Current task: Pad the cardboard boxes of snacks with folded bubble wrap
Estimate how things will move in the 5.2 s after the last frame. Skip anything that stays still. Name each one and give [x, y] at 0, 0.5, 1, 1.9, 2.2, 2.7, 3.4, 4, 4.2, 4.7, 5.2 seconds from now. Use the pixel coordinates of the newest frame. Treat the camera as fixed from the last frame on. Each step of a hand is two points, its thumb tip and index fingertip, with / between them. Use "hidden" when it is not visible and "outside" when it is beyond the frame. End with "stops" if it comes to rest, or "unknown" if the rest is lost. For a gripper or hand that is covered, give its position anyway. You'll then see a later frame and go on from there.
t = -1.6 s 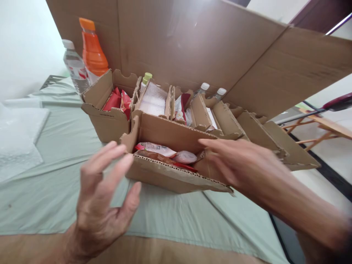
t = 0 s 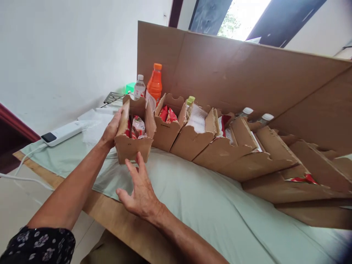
cardboard box of snack packets with a small white label: [135, 133] [134, 125] [133, 121] stops
left hand: [122, 111]/[126, 109] [126, 139]/[126, 124] [130, 139]/[126, 126] [131, 183]/[132, 166] [125, 189]/[127, 172] [136, 174]/[135, 161] [151, 156]/[150, 149] [184, 168]/[183, 160] [197, 184]/[202, 178] [226, 194]/[229, 190] [274, 218]/[269, 208]
right hand: [120, 194]/[125, 161] [139, 171]/[139, 151] [142, 175]/[138, 162] [201, 205]/[203, 190] [198, 216]/[201, 199] outside/[214, 242] outside/[217, 243] outside/[216, 243] outside/[215, 243] outside/[214, 247] outside/[216, 252]

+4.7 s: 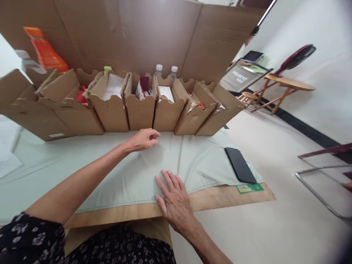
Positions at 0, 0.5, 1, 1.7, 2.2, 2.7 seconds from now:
black smartphone: [240, 165] [240, 165] [240, 165] [237, 164] [236, 161] [231, 161]
left hand: [156, 138]/[160, 135] [188, 138]/[187, 134] [192, 151]/[194, 143] [168, 175]/[170, 163] [218, 186]/[214, 173] [238, 219]/[233, 192]
right hand: [156, 194]/[155, 177] [154, 198]/[155, 178] [155, 198]/[156, 179] [239, 175]/[243, 167] [238, 170]/[244, 165] [232, 166]/[237, 159]

